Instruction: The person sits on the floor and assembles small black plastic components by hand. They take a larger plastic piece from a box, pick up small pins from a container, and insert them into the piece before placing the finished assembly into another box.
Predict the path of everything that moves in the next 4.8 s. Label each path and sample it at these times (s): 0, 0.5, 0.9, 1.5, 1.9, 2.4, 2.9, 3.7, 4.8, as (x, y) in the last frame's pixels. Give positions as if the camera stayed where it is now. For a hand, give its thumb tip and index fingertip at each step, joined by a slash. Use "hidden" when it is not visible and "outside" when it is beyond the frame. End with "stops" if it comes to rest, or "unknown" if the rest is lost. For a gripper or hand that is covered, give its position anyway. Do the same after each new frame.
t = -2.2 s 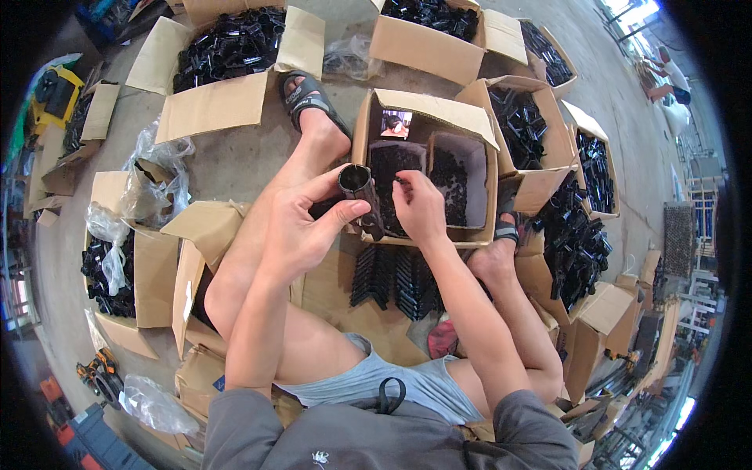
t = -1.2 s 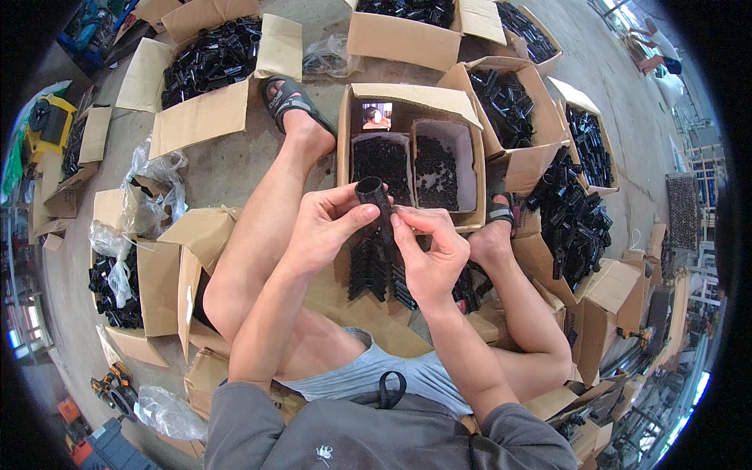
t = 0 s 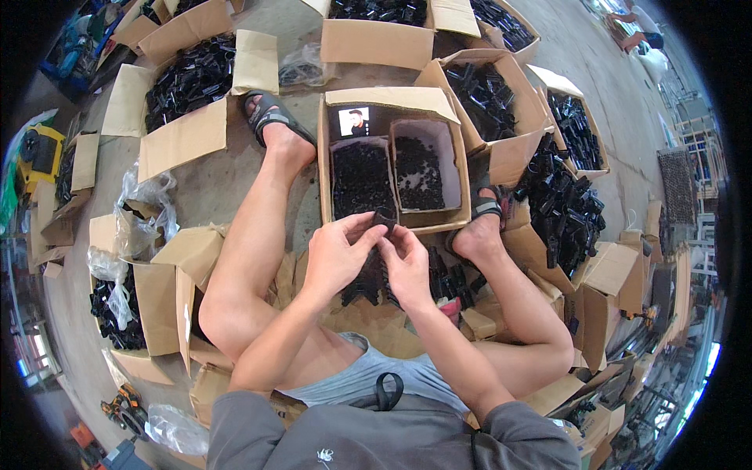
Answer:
black T-shaped pipe connector: (382, 228) (370, 219) (363, 226) (342, 208) (342, 199) (356, 204) (374, 209) (376, 210) (365, 210)
left hand: (379, 230)/(371, 216) (371, 220)/(382, 224) (360, 217)/(372, 221) (332, 200)/(348, 207) (330, 193)/(344, 195) (347, 200)/(348, 195) (369, 212)/(359, 201) (370, 215)/(363, 204) (363, 218)/(352, 203)
right hand: (380, 239)/(383, 226) (379, 227)/(380, 218) (371, 220)/(372, 210) (421, 177)/(422, 176) (425, 187)/(424, 186) (417, 177)/(418, 174) (383, 215)/(387, 209) (384, 213)/(389, 209) (383, 221)/(388, 217)

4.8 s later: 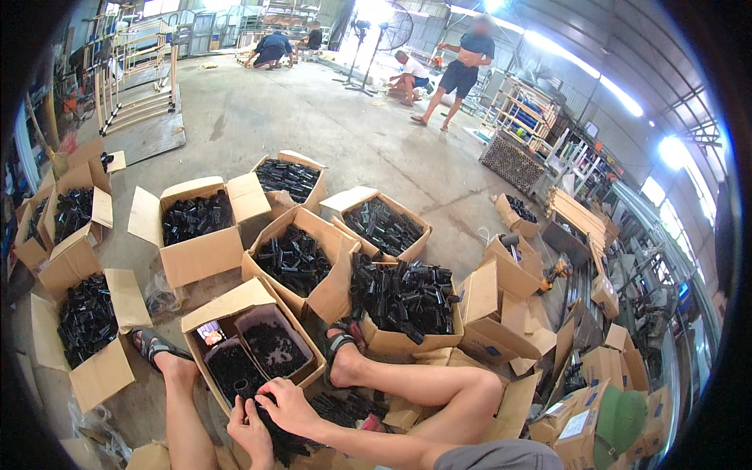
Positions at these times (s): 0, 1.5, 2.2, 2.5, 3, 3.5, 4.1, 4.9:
black T-shaped pipe connector: (247, 395) (250, 393) (249, 393) (249, 393) (253, 390) (254, 390) (262, 395) (280, 401)
left hand: (249, 400)/(238, 393) (253, 401)/(242, 394) (250, 399)/(242, 392) (251, 400)/(243, 393) (255, 398)/(244, 391) (255, 398)/(244, 393) (260, 400)/(250, 396) (280, 405)/(278, 398)
right hand: (261, 396)/(264, 392) (263, 396)/(264, 392) (260, 395)/(264, 389) (260, 395)/(264, 390) (260, 393)/(264, 390) (261, 394)/(267, 389) (267, 398)/(271, 391) (292, 403)/(291, 396)

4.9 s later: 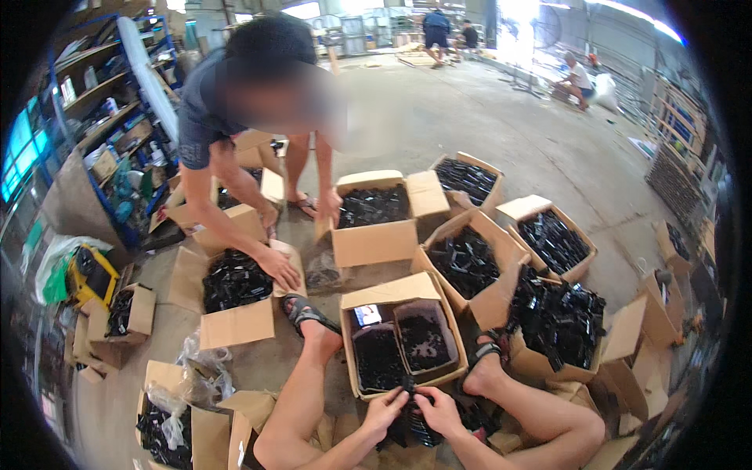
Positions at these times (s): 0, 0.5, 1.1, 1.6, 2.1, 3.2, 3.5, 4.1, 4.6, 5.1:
black T-shaped pipe connector: (408, 391) (436, 399) (429, 404) (410, 404) (354, 362) (445, 418) (434, 446) (431, 447) (449, 428) (434, 447)
left hand: (406, 394)/(407, 388) (430, 417)/(438, 408) (425, 422)/(428, 417) (410, 416)/(410, 410) (351, 379)/(341, 365) (377, 314)/(352, 309) (376, 305)/(349, 298) (380, 305)/(359, 305) (415, 392)/(405, 389) (429, 458)/(436, 450)
right hand: (418, 396)/(420, 390) (451, 395)/(449, 389) (447, 405)/(446, 396) (440, 369)/(440, 365) (382, 373)/(383, 370) (453, 424)/(449, 417) (446, 446)/(440, 438) (441, 445)/(436, 438) (460, 435)/(457, 424) (459, 457)/(454, 444)

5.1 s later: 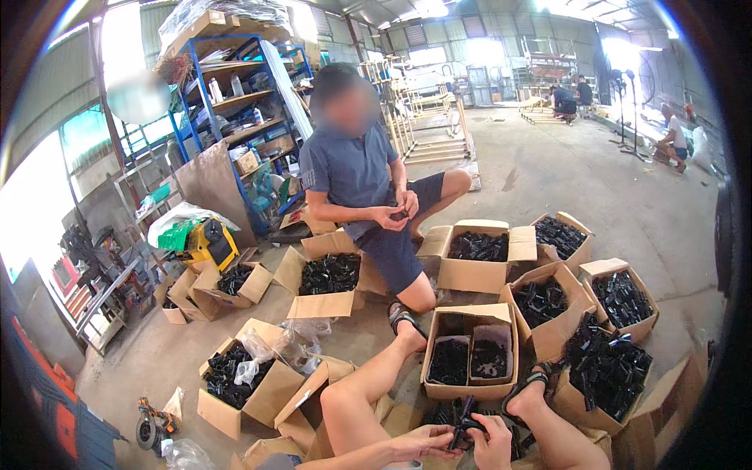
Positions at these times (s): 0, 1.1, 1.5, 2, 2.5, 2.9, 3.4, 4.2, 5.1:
black T-shaped pipe connector: (464, 423) (459, 383) (459, 392) (456, 390) (458, 389) (422, 345) (416, 344) (418, 370) (418, 368)
left hand: (456, 436)/(464, 438) (456, 402)/(462, 401) (451, 413)/(457, 413) (450, 407)/(456, 407) (454, 401)/(460, 402) (421, 364)/(423, 361) (405, 362)/(402, 349) (416, 382)/(413, 355) (420, 378)/(418, 356)
right hand: (479, 431)/(480, 417) (469, 386)/(473, 373) (472, 390)/(473, 381) (458, 402)/(477, 374) (454, 410)/(471, 382) (466, 369)/(476, 355) (453, 353)/(453, 348) (425, 371)/(420, 363) (426, 378)/(420, 370)

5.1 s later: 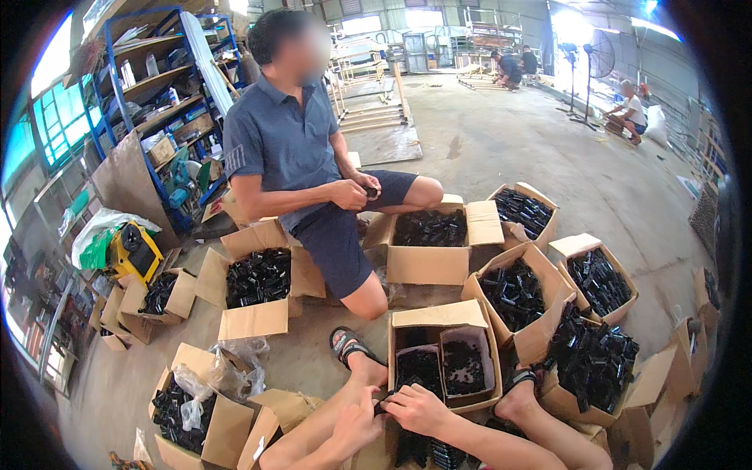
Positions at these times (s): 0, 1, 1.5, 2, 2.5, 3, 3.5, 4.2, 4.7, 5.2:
black T-shaped pipe connector: (382, 402) (383, 403) (391, 384) (397, 388) (393, 389) (387, 387) (386, 384) (384, 386) (385, 386) (389, 382)
left hand: (387, 413)/(378, 388) (388, 411)/(377, 393) (376, 396)/(381, 398) (385, 404)/(385, 404) (387, 405)/(385, 406) (384, 408)/(377, 404) (385, 407)/(376, 402) (385, 407)/(374, 402) (386, 408)/(376, 404) (391, 408)/(382, 403)
right hand: (394, 413)/(385, 405) (396, 413)/(389, 404) (459, 388)/(463, 381) (461, 389)/(464, 382) (461, 379)/(463, 374) (399, 404)/(401, 399) stops

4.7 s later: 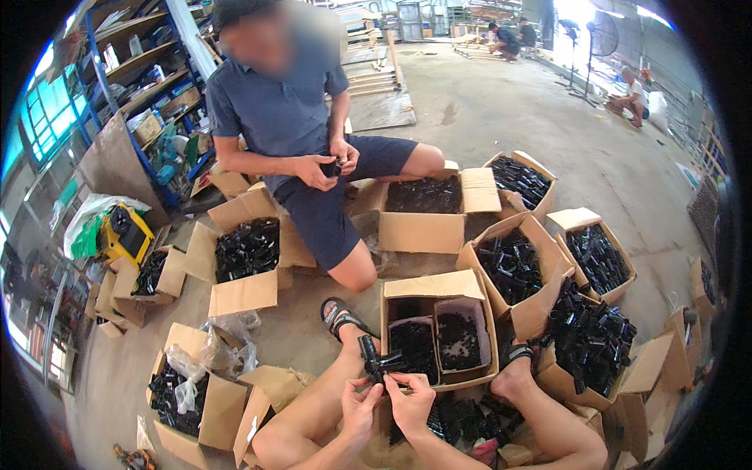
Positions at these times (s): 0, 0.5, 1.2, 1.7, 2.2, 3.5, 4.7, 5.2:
black T-shaped pipe connector: (376, 361) (381, 356) (392, 360) (394, 362) (419, 358) (491, 372) hidden hidden
left hand: (378, 384)/(367, 379) (383, 384)/(374, 378) (393, 387)/(381, 382) (392, 388)/(380, 384) (420, 380)/(407, 376) (485, 393)/(473, 390) (491, 377)/(487, 370) (419, 364)/(422, 364)
right hand: (389, 378)/(394, 376) (392, 378)/(396, 376) (401, 377)/(403, 377) (402, 380)/(404, 379) (429, 372)/(427, 371) (493, 382)/(490, 384) (535, 314)/(541, 313) (535, 333)/(530, 331)

